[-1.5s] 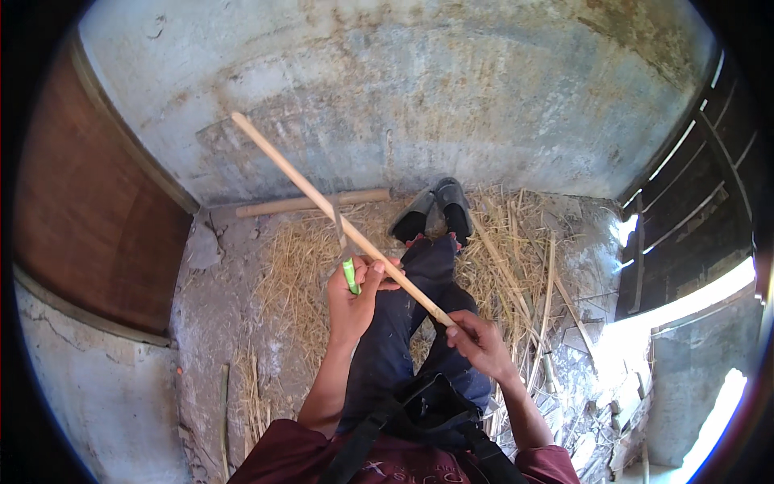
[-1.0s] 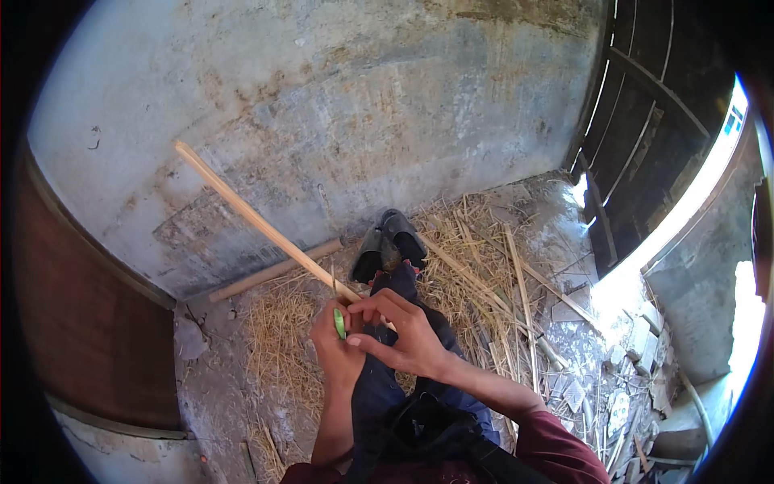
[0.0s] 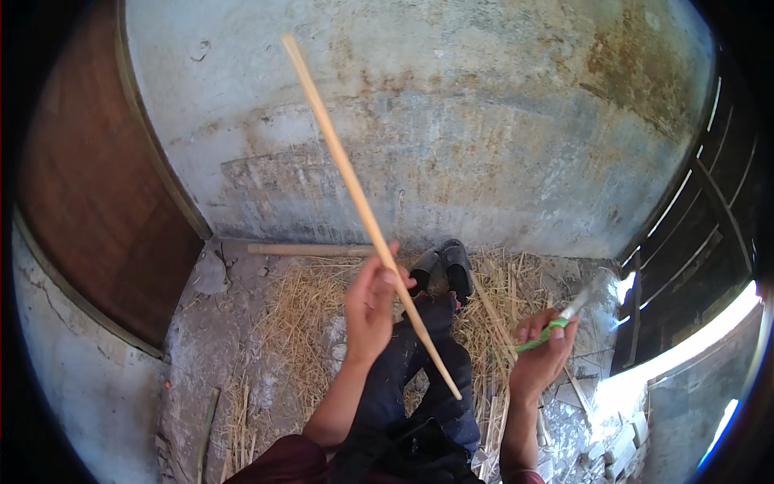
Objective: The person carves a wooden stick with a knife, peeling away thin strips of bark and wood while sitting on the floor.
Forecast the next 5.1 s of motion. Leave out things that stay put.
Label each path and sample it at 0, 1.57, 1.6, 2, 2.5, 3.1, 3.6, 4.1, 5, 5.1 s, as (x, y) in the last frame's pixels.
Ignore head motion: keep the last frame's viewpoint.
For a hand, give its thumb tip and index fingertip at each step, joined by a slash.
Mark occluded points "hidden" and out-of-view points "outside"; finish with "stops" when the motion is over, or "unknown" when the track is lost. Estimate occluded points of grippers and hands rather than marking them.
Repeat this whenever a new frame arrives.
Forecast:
long pale wooden stick: (369, 223) (505, 298) (505, 298) (510, 297) (503, 315) (504, 295) (493, 296) (462, 311) (473, 301) (479, 302)
green-handled knife: (562, 318) (468, 345) (467, 345) (470, 346) (519, 321) (453, 359) (467, 341) (517, 310) (525, 322) (520, 327)
left hand: (390, 272)/(383, 247) (431, 359)/(436, 353) (431, 359)/(436, 353) (426, 359)/(429, 358) (424, 368)/(424, 366) (430, 367)/(430, 379) (422, 364)/(419, 370) (402, 372)/(399, 377) (416, 362)/(415, 371) (420, 364)/(419, 372)
right hand: (558, 325)/(555, 318) (459, 356)/(474, 348) (458, 358)/(473, 350) (461, 359)/(477, 355) (506, 330)/(518, 335) (447, 370)/(462, 365) (461, 350)/(474, 351) (519, 308)/(522, 316) (525, 334)/(528, 331) (518, 341)/(523, 336)

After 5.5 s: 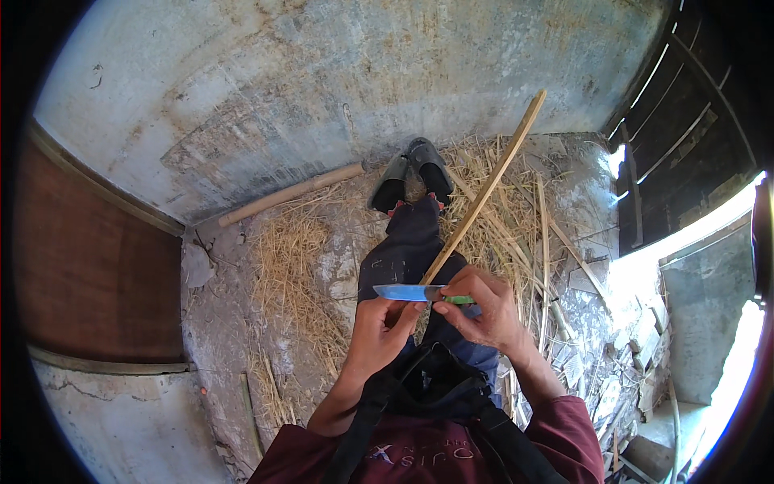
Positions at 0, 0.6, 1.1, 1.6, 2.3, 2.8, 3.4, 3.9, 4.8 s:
long pale wooden stick: (479, 203) (465, 217) (461, 198) (441, 219) (452, 244) (414, 289) (409, 293) stops
green-handled knife: (433, 294) (457, 258) (434, 283) (466, 239) (443, 268) (446, 264) (412, 312) (414, 301) (415, 291)
left hand: (420, 303)/(421, 306) (418, 309)/(418, 313) (413, 309)/(418, 312) (403, 314)/(404, 322) (410, 331)/(417, 327) (394, 301)/(409, 330) (405, 328)/(419, 333) (406, 333)/(417, 334) (398, 331)/(407, 343)
right hand: (439, 303)/(450, 291) (448, 269)/(464, 267) (429, 290)/(445, 287) (456, 247)/(470, 249) (436, 273)/(457, 239) (415, 267)/(434, 239) (412, 322)/(422, 301) (410, 315)/(425, 302) (408, 300)/(433, 297)

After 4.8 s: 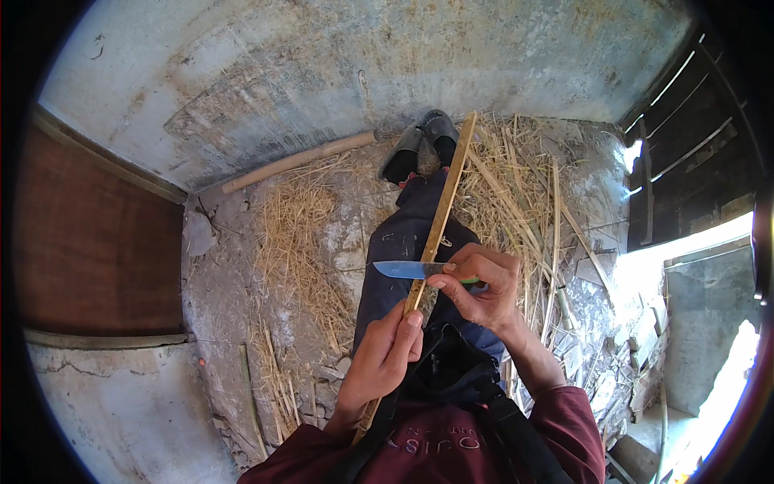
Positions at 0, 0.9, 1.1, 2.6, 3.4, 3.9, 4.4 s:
long pale wooden stick: (422, 272) (408, 269) (405, 268) (407, 272) (401, 271) (411, 272) (418, 276)
green-handled knife: (435, 271) (450, 258) (453, 255) (408, 295) (446, 215) (485, 155) (478, 159)
left hand: (415, 314)/(422, 326) (410, 312)/(411, 327) (414, 314)/(412, 327) (403, 311)/(416, 330) (399, 311)/(401, 335) (406, 310)/(408, 335) (413, 316)/(411, 339)
right hand: (428, 281)/(454, 279) (497, 203)/(505, 212) (450, 268)/(469, 258) (409, 307)/(420, 297) (436, 224)/(454, 226) (479, 150)/(490, 161) (476, 155)/(488, 163)

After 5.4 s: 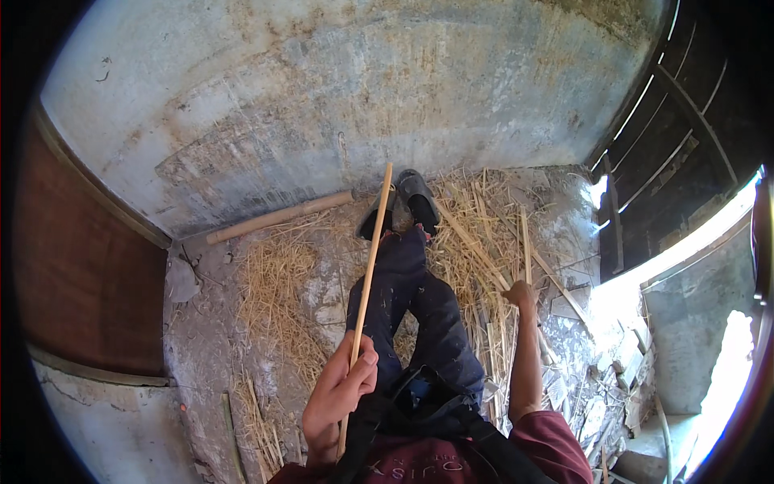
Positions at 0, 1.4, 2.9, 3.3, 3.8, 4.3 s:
long pale wooden stick: (363, 309) (384, 322) (416, 284) (438, 265) (440, 263) (447, 262)
green-handled knife: hidden (410, 295) (483, 213) (435, 296) (428, 313) (408, 339)
left hand: (374, 350)/(371, 358) (385, 348)/(404, 345) (385, 346)/(399, 344) (397, 333)/(415, 324) (403, 337)/(411, 316) (410, 344)/(412, 315)
right hand: (501, 292)/(512, 292) (397, 310)/(410, 282) (486, 216)/(492, 204) (433, 307)/(451, 289) (421, 330)/(437, 311) (410, 356)/(416, 339)

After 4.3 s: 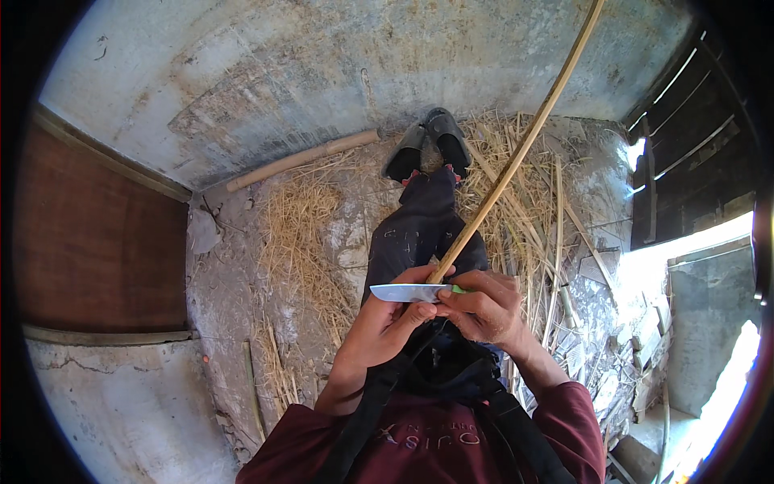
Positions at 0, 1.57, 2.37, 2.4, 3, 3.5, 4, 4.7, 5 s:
long pale wooden stick: (486, 206) (482, 204) (470, 201) (471, 201) (490, 199) (499, 199) (481, 200) (516, 215) (524, 234)
left hand: (437, 300)/(441, 264) (424, 299)/(427, 293) (411, 301)/(430, 294) (410, 302)/(429, 294) (417, 297)/(419, 287) (420, 302)/(422, 291) (414, 285)/(415, 296) (426, 287)/(421, 282) (427, 297)/(420, 285)
right hand: (435, 312)/(444, 294) (432, 312)/(439, 300) (429, 312)/(434, 301) (429, 313)/(434, 302) (427, 309)/(435, 297) (427, 314)/(435, 302) (427, 298)/(442, 281) (440, 318)/(426, 289) (445, 314)/(426, 320)

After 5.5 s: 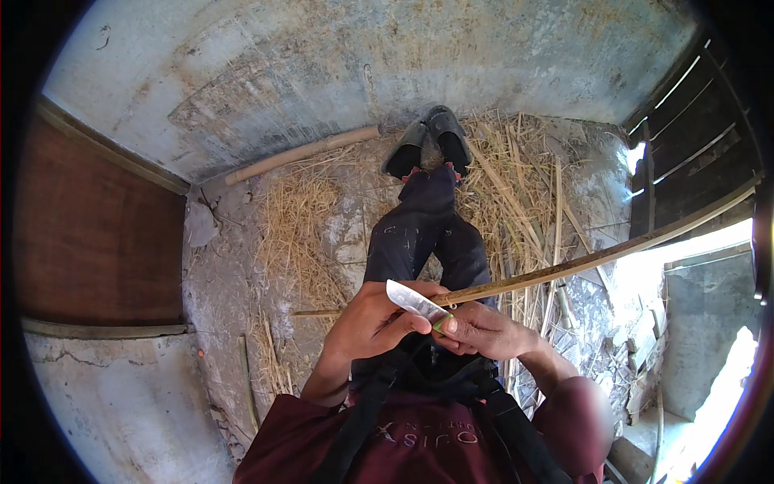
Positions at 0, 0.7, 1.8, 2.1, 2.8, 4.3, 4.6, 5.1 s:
long pale wooden stick: (532, 278) (532, 277) (526, 302) (528, 306) (455, 246) (490, 208) (499, 208) (491, 201)
green-handled knife: (433, 315) (427, 308) (449, 319) (456, 323) (613, 212) (450, 282) (452, 286) (477, 254)
left hand: (433, 322)/(435, 304) (434, 321)/(426, 302) (442, 333)/(437, 314) (428, 329)/(436, 315) (387, 293)/(378, 284) (431, 291)/(442, 290) (434, 297)/(437, 285) (430, 299)/(423, 286)
right hand: (442, 322)/(453, 348) (440, 324)/(444, 334) (454, 327)/(460, 356) (460, 332)/(466, 360) (613, 216)/(609, 246) (439, 303)/(458, 286) (438, 304)/(466, 294) (467, 263)/(493, 267)

